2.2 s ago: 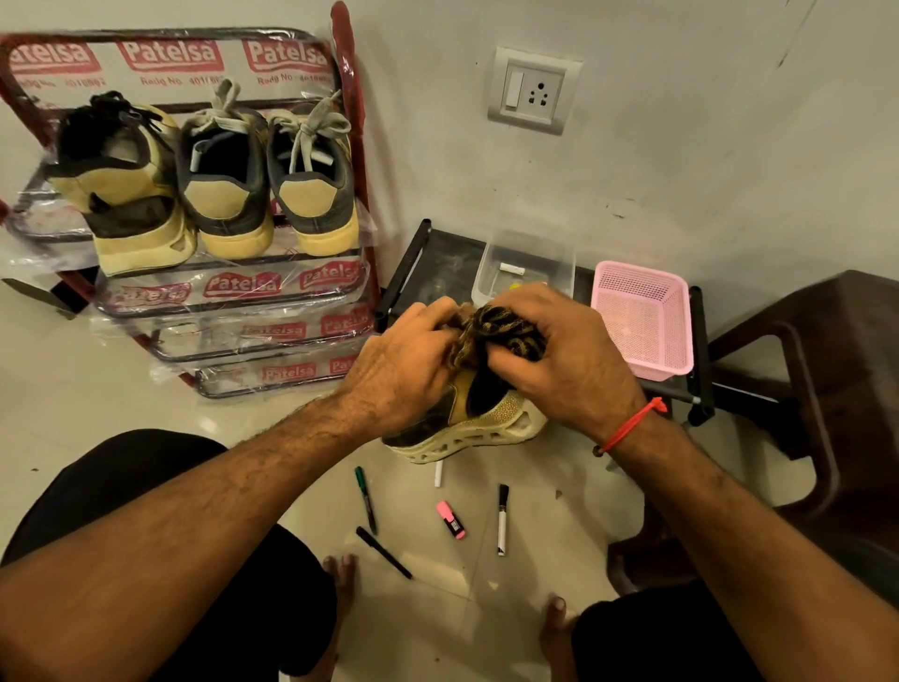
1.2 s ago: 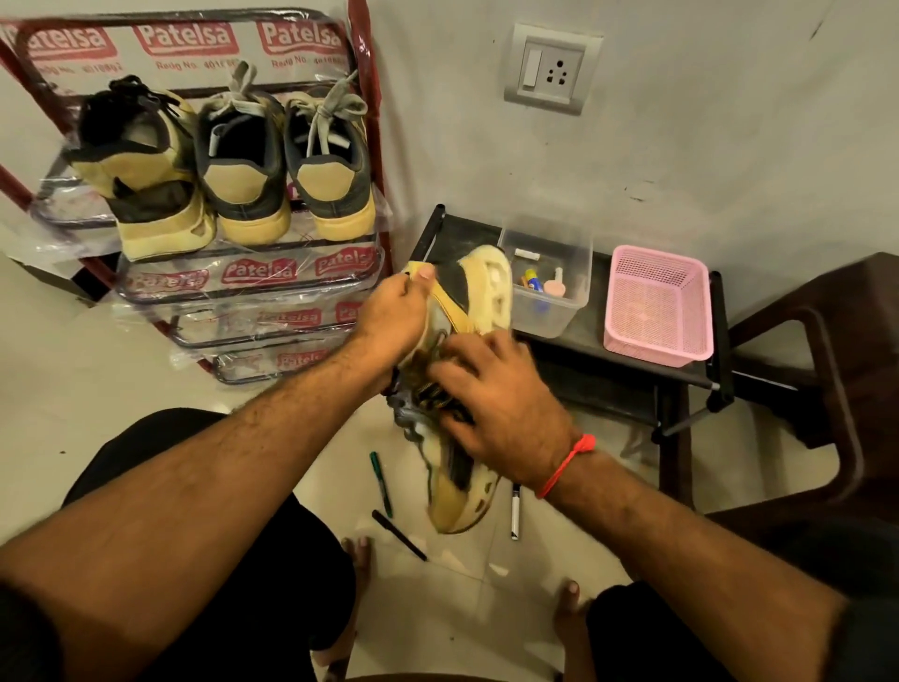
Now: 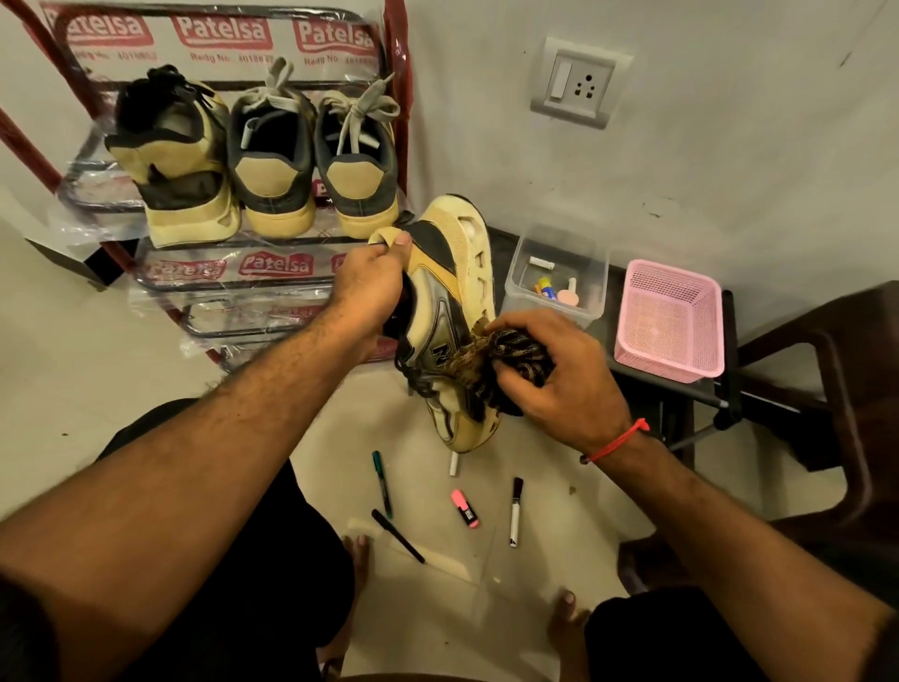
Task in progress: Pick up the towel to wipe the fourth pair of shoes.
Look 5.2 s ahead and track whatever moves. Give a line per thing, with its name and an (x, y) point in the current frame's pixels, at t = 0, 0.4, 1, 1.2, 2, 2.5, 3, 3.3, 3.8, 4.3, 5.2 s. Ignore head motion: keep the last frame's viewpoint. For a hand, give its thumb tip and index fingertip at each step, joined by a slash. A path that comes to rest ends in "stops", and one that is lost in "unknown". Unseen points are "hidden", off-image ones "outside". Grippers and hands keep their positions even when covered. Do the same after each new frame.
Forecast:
yellow and grey sneaker: (447, 316) (479, 346) (459, 317) (482, 344) (473, 313) (471, 300) (463, 354) (475, 375) (461, 367) (522, 333) (503, 300)
brown checked towel: (503, 363) (492, 358) (521, 386) (513, 360) (559, 337) (565, 355) (569, 339) (581, 330) (546, 348) (586, 313) (646, 285)
left hand: (406, 232)/(420, 258) (433, 254)/(448, 279) (386, 266)/(405, 276) (428, 293)/(447, 306) (396, 272)/(421, 279) (383, 267)/(410, 271) (451, 264)/(450, 301) (475, 352)/(465, 358) (469, 301)/(458, 307) (477, 271)/(494, 260) (416, 248)/(448, 223)
right hand: (498, 359)/(495, 322) (497, 363)/(493, 327) (518, 394)/(513, 364) (505, 367)/(502, 330) (548, 346)/(552, 315) (559, 347)/(568, 327) (564, 314)/(573, 299) (574, 305)/(581, 291) (545, 322)/(549, 306) (584, 327)/(576, 296) (625, 293)/(628, 267)

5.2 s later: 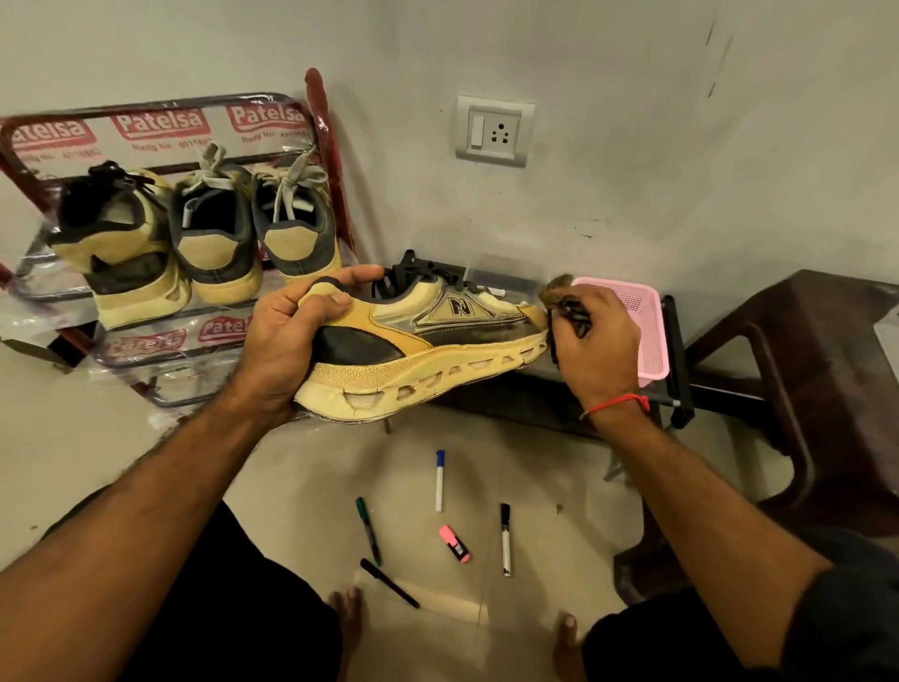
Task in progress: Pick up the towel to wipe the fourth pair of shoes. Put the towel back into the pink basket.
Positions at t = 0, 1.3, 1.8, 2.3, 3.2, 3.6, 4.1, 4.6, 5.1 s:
yellow and grey sneaker: (421, 342) (270, 336) outside outside (22, 231) (13, 257) stops
brown checked towel: (566, 307) (422, 343) (322, 348) (266, 347) (263, 321) (272, 328) (462, 365) (453, 394) (435, 399)
left hand: (343, 303)/(371, 276) (236, 279)/(239, 272) outside outside (54, 245)/(18, 223) (147, 289)/(122, 249) (440, 348)/(453, 362) (451, 360)/(453, 355) (442, 356)/(437, 340)
right hand: (549, 316)/(548, 292) (420, 300)/(413, 293) (319, 306)/(315, 299) (264, 306)/(261, 296) (271, 283)/(265, 286) (274, 298)/(281, 287) (472, 315)/(451, 321) (475, 393)/(483, 343) (474, 367)/(481, 360)

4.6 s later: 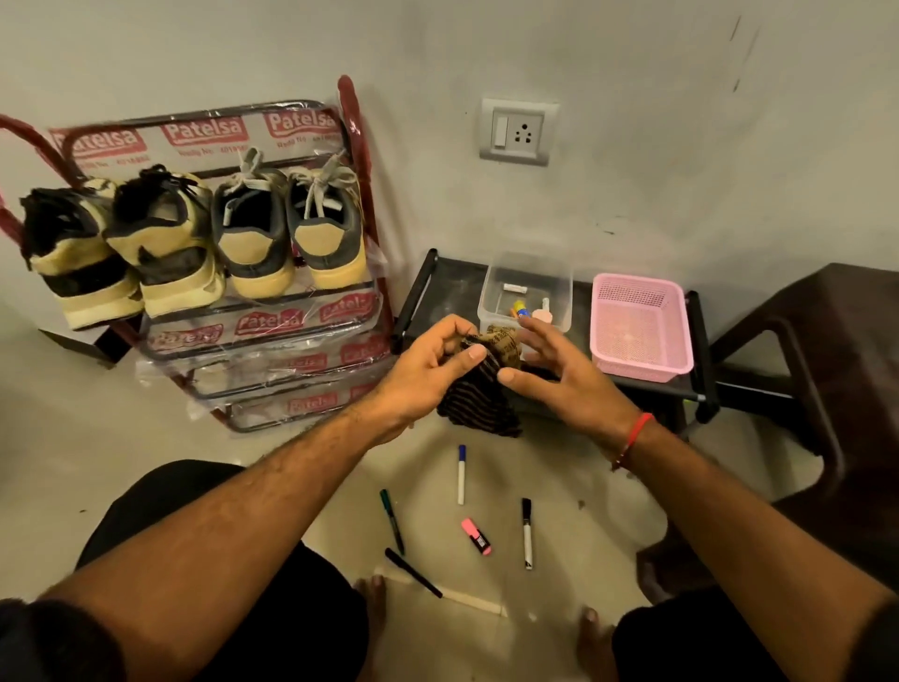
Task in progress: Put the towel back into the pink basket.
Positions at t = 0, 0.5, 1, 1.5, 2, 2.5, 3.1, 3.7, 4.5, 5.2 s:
brown checked towel: (480, 382) (465, 387) (524, 373) (495, 362) (446, 410) (488, 374) (493, 369) (469, 384) (622, 311) (624, 325)
left hand: (479, 350)/(481, 345) (470, 346)/(465, 331) (451, 339)/(451, 356) (447, 340)/(442, 334) (470, 361)/(477, 352) (447, 385)/(433, 390) (425, 325)/(434, 338) (463, 345)/(470, 339) (631, 278)/(621, 268) (606, 365)/(603, 350)
right hand: (502, 382)/(509, 334) (502, 355)/(508, 350) (535, 313)/(530, 310) (528, 329)/(526, 321) (471, 388)/(482, 315) (544, 302)/(531, 313) (577, 309)/(561, 322) (506, 331)/(515, 300) (666, 277)/(667, 266) (676, 343)/(668, 329)

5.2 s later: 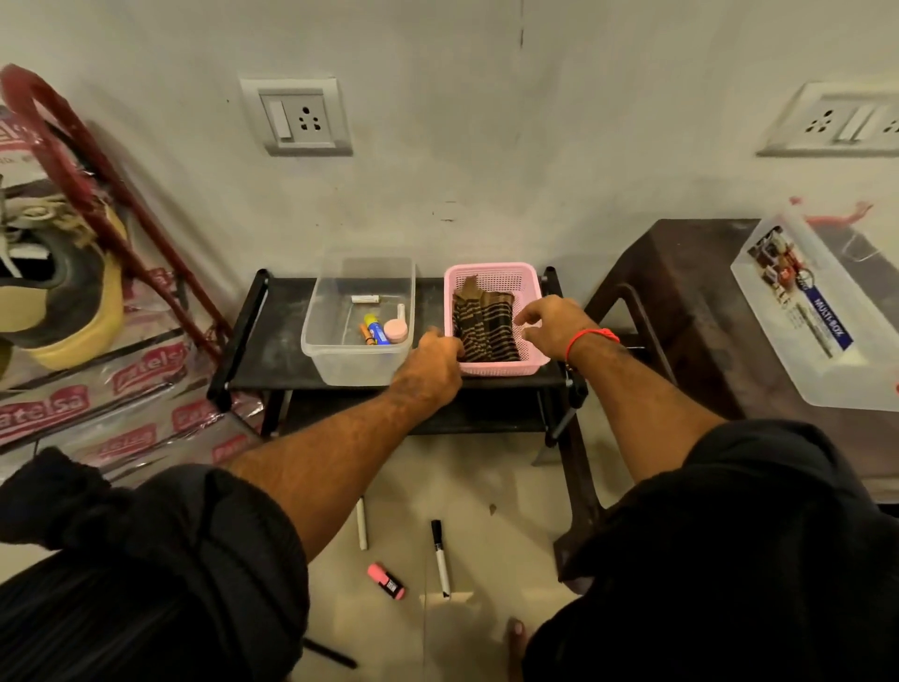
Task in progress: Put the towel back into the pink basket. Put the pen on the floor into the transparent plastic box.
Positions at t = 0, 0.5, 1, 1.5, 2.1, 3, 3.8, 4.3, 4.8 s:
pink highlighter: (386, 581) (386, 581) (386, 581) (386, 581) (386, 581) (365, 505) (710, 242) (886, 203) (829, 286)
white marker with black cap: (441, 557) (441, 557) (441, 557) (441, 557) (441, 557) (409, 502) (852, 215) outside (839, 290)
left hand: (464, 372)/(461, 354) (457, 384)/(456, 347) (348, 442)/(352, 410) (294, 586)/(290, 567) (368, 600)/(382, 563) (359, 512)/(361, 510) (724, 248)/(710, 239) (883, 207)/(843, 210) (855, 219)/(832, 219)
right hand: (530, 332)/(521, 317) (534, 363)/(535, 332) (460, 380)/(459, 363) (436, 532)/(431, 524) (436, 572)/(450, 557) (428, 523)/(425, 521) (898, 255)/(890, 226) outside (846, 294)/(853, 288)

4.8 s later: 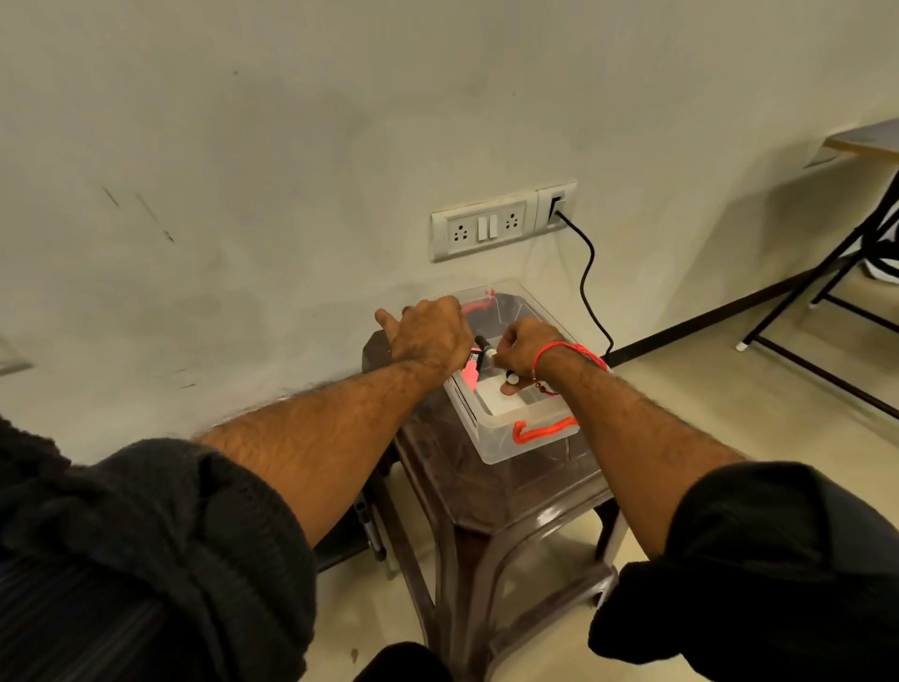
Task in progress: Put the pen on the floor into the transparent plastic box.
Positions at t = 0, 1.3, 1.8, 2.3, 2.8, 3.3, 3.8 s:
white marker with blue cap: outside outside outside outside outside outside (278, 456)
black pen: outside outside outside outside outside outside (246, 480)
left hand: (462, 316)/(455, 316) outside outside outside outside outside (254, 456)/(261, 454)
right hand: (494, 362)/(502, 355) outside outside outside outside outside (321, 482)/(328, 486)

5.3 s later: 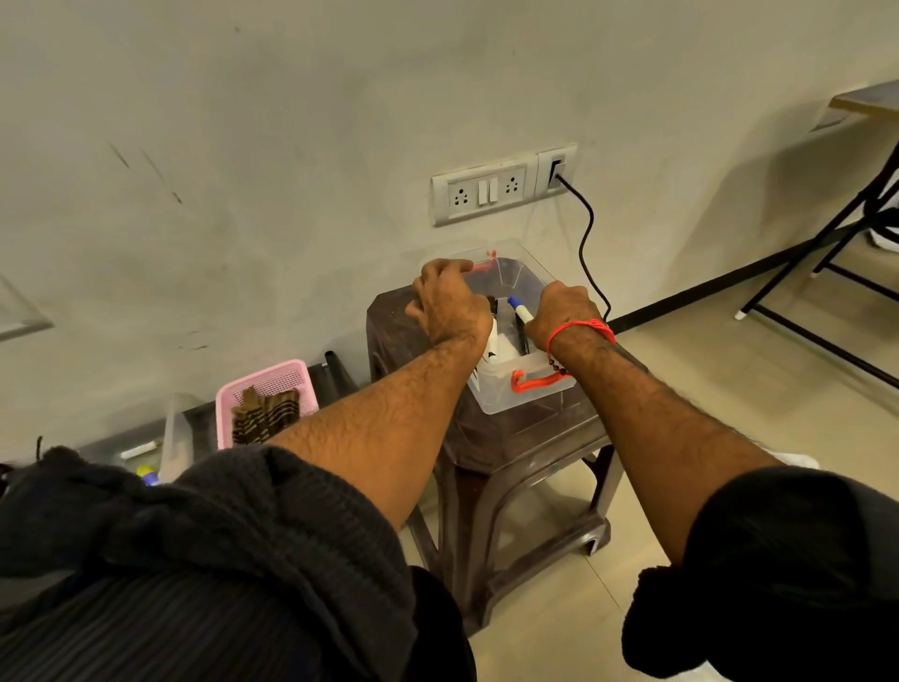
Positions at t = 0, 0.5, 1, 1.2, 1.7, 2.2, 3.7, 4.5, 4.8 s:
white marker with blue cap: (523, 314) (504, 322) (486, 330) stops
black pen: (493, 309) (493, 325) (494, 342) (489, 336) stops
green pen: outside outside outside outside outside outside (202, 678) (388, 333) (518, 307)
left hand: (470, 302)/(470, 267) (462, 298)/(458, 268) (443, 297)/(443, 266) (443, 290)/(454, 266) (278, 421)/(294, 399) outside outside (350, 399)/(352, 385) (480, 310)/(453, 287)

